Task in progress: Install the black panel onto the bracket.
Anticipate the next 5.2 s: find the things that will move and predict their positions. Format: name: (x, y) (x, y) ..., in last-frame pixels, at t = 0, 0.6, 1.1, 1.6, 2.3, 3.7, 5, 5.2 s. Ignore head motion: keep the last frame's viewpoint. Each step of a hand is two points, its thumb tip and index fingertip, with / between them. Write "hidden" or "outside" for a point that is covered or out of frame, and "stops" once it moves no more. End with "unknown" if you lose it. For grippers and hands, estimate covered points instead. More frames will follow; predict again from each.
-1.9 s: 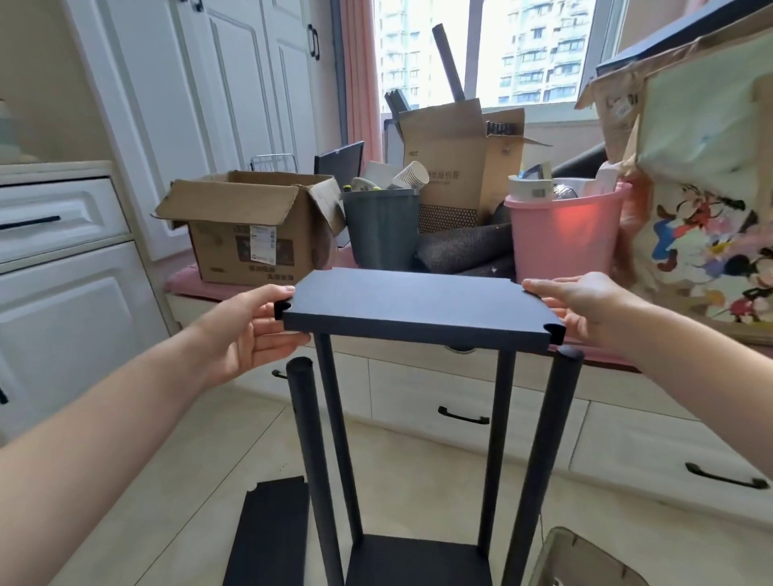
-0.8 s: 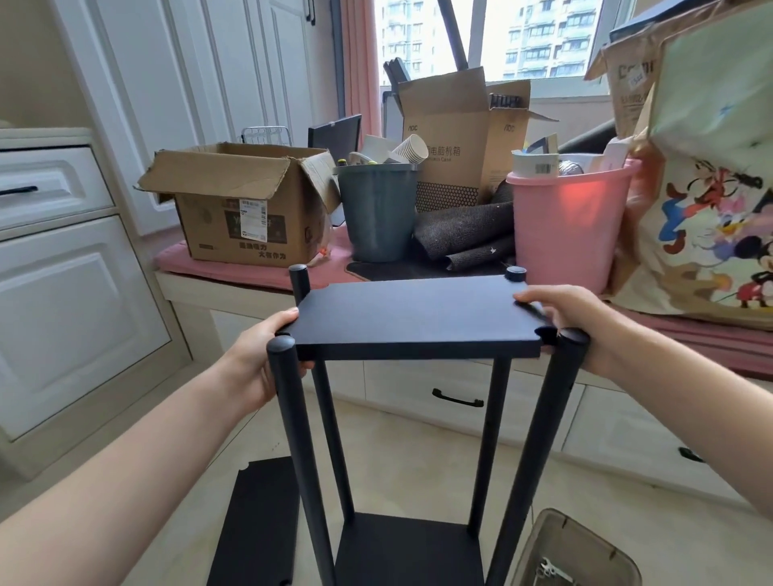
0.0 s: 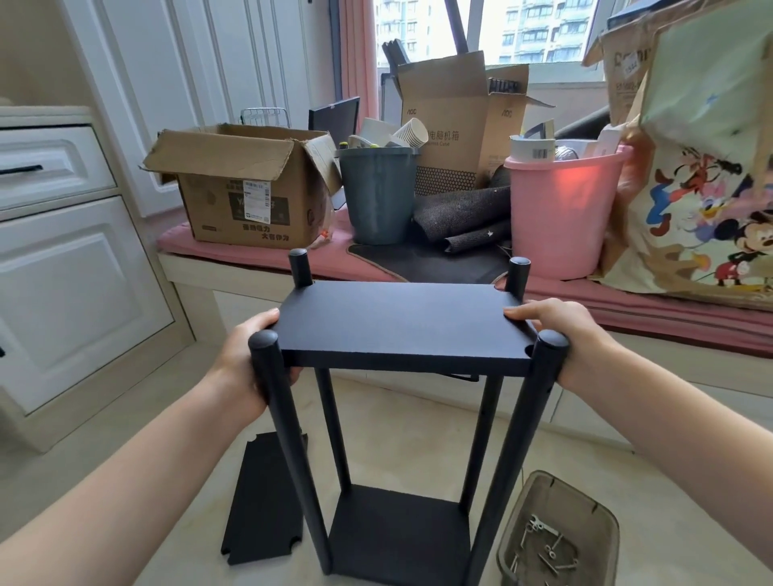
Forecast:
black shelf panel: (405, 321) (374, 329) (391, 339) (396, 362) (396, 387) (395, 408) (393, 407) (398, 401)
left hand: (282, 310)/(293, 330) (247, 315)/(255, 333) (270, 340)/(274, 347) (269, 356)/(265, 370) (251, 401)/(279, 381) (269, 468)/(282, 417) (252, 445)/(279, 399) (240, 379)/(263, 379)
right hand: (504, 320)/(506, 317) (480, 327)/(481, 319) (502, 330)/(482, 304) (503, 359)/(492, 327) (496, 375)/(485, 350) (492, 393)/(485, 354) (493, 398)/(484, 374) (492, 399)/(483, 375)

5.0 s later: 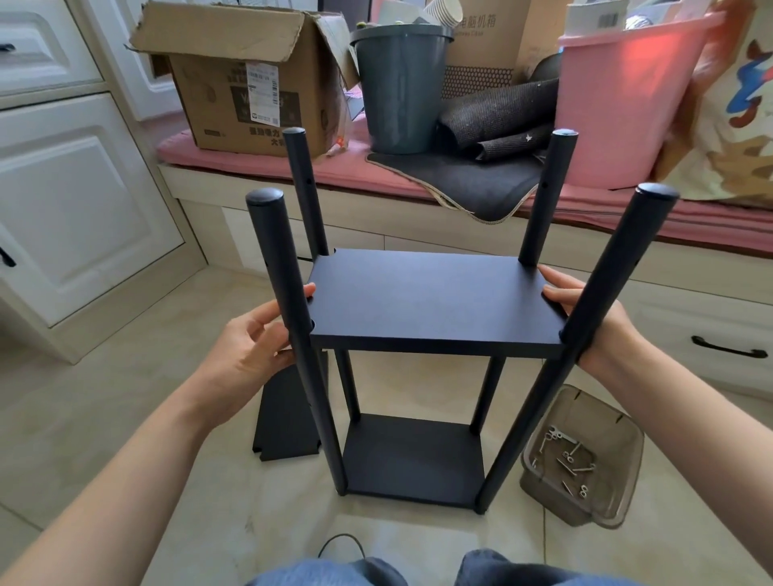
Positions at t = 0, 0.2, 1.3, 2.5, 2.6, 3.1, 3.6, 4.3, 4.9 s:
black shelf panel: (435, 298) (434, 300) (433, 304) (430, 330) (429, 330) (426, 343) (425, 356) (425, 361) (426, 331)
black four-post rack frame: (413, 459) (413, 459) (413, 459) (413, 459) (413, 459) (413, 459) (413, 459) (410, 458) (422, 419)
left hand: (289, 324)/(310, 289) (268, 265)/(291, 269) (337, 267)/(342, 246) (333, 306)/(336, 279) (334, 305)/(337, 279) (339, 316)/(333, 283) (337, 331)/(331, 296) (337, 346)/(339, 337) (313, 304)/(335, 305)
right hand: (543, 293)/(531, 271) (542, 293)/(530, 272) (540, 296)/(528, 270) (528, 320)/(523, 297) (527, 319)/(525, 294) (523, 337)/(509, 321) (517, 348)/(506, 328) (512, 355)/(505, 333) (516, 342)/(511, 326)

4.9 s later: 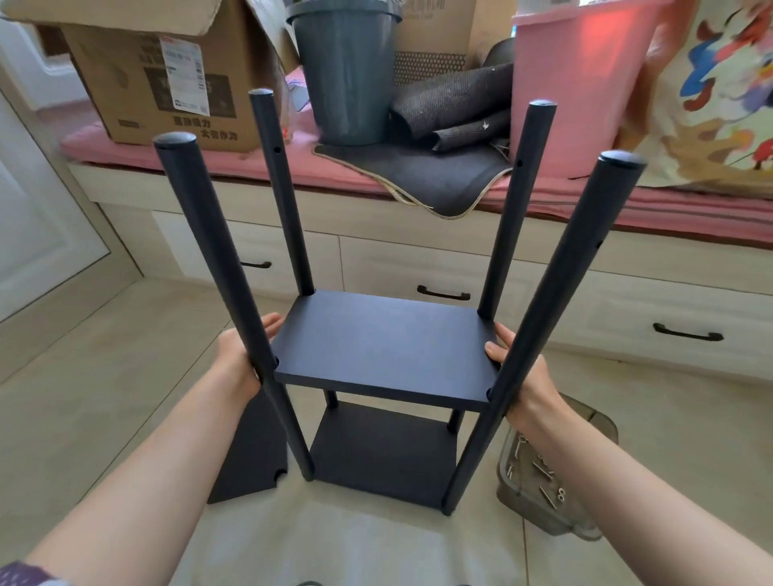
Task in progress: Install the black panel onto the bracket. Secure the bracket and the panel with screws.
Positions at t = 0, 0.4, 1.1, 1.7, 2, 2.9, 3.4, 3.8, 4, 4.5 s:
black shelf panel: (386, 344) (386, 329) (394, 334) (399, 333) (423, 335) (450, 337) (456, 337) (429, 335) (410, 330) (409, 332)
black four-post rack frame: (384, 453) (388, 438) (441, 480) (444, 458) (470, 451) (479, 436) (481, 438) (476, 445) (462, 455) (445, 472)
silver screw: hidden hidden hidden hidden hidden hidden hidden (526, 430) (537, 432) (505, 427)
left hand: (253, 322)/(280, 320) (286, 378)/(247, 354) (478, 439)/(457, 378) (474, 432)/(444, 372) (485, 427)/(468, 366) (485, 421)/(474, 360) (490, 421)/(481, 372) (483, 421)/(472, 365) (477, 421)/(456, 365) (473, 374)/(422, 328)
right hand: (485, 351)/(480, 333) (484, 338)/(492, 330) (478, 365)/(470, 359) (555, 445)/(546, 439) (533, 468)/(529, 473) (516, 461)/(511, 461) (518, 462)/(512, 463) (531, 445)/(523, 437) (545, 422)/(540, 417) (508, 440)/(513, 430)

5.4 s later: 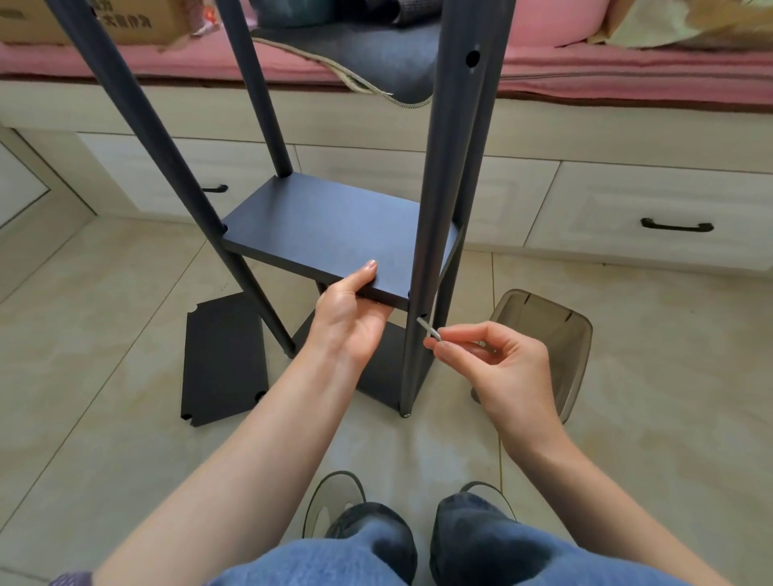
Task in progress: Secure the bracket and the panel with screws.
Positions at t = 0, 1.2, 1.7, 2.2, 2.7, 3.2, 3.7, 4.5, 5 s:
black four-post rack frame: (377, 372) (316, 340) (316, 338) stops
silver screw: (429, 329) (414, 324) (411, 320) (402, 315) (399, 311) (402, 309) (399, 312) (405, 313) (402, 321)
left hand: (382, 267)/(377, 258) (399, 284)/(400, 277) (400, 282)/(395, 271) (400, 282)/(394, 267) (397, 278)/(391, 266) (395, 277)/(390, 264) (397, 280)/(390, 271) stops
right hand: (436, 346)/(439, 337) (437, 341)/(436, 336) (426, 333)/(435, 328) (424, 329)/(430, 326) (423, 323)/(428, 318) (424, 318)/(431, 318) (423, 311)/(432, 316) (429, 317)/(431, 315) (422, 319)/(449, 279)

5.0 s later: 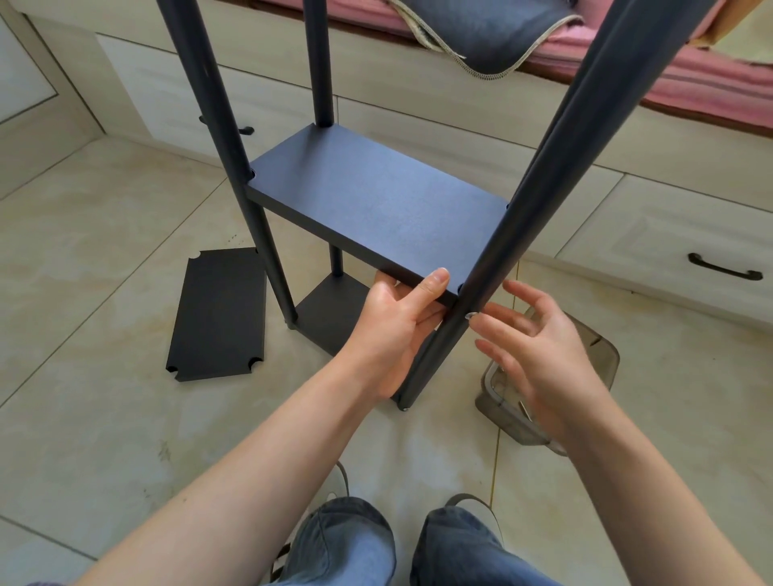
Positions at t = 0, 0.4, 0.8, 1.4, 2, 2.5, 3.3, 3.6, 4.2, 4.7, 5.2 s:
black shelf panel: (377, 205) (379, 215) (380, 223) (412, 221) (451, 213) (460, 219) (463, 219) (467, 223) (454, 217) (409, 199) (222, 200)
black four-post rack frame: (333, 314) (333, 318) (391, 369) (425, 395) (445, 363) (444, 351) (447, 349) (447, 353) (445, 368) (439, 368) (389, 386)
left hand: (444, 275)/(438, 263) (439, 287)/(432, 272) (432, 332)/(353, 254) (444, 360)/(457, 309) (420, 339)/(443, 294) (417, 338)/(441, 294) (424, 339)/(441, 291) (426, 339)/(448, 292) (435, 338)/(460, 293) (404, 331)/(420, 298) (224, 355)/(235, 285)
right hand: (467, 321)/(499, 280) (492, 251)/(471, 251) (471, 281)/(462, 269) (475, 285)/(474, 274) (538, 357)/(534, 350) (544, 369)/(540, 370) (540, 366)/(536, 367) (533, 345)/(531, 340) (620, 191)/(585, 197) (595, 127)/(567, 146) outside

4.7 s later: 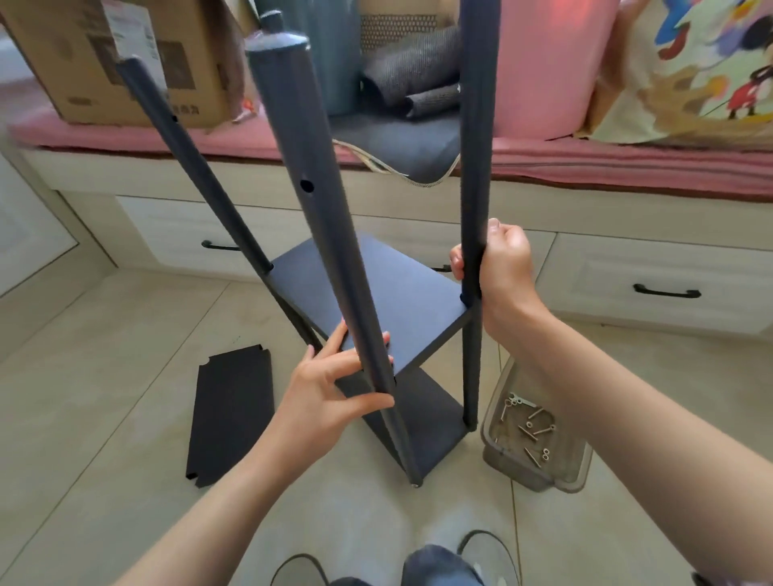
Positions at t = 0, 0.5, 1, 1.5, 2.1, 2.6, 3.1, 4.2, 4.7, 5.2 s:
black shelf panel: (374, 296) (244, 328) (162, 366) (165, 388) (175, 396) (162, 394) (162, 401) (164, 407) stops
black four-post rack frame: (423, 423) (374, 445) (342, 463) (334, 420) (318, 404) (313, 366) (304, 367) (300, 374) stops
small metal nut: hidden hidden hidden hidden hidden (201, 395) (181, 442) hidden hidden hidden
left hand: (389, 397)/(396, 368) (256, 438)/(256, 385) (153, 479)/(160, 405) (148, 467)/(150, 425) (156, 472)/(158, 436) (145, 464)/(162, 440) (140, 471)/(161, 449) (141, 475)/(159, 457) stops
right hand: (496, 223)/(481, 238) (313, 157)/(314, 175) (174, 194)/(174, 217) (100, 282)/(124, 289) (104, 307)/(118, 313) (196, 397)/(203, 404) (180, 440)/(177, 446) (170, 455)/(167, 471) (169, 455)/(170, 471) (167, 457)/(166, 479)

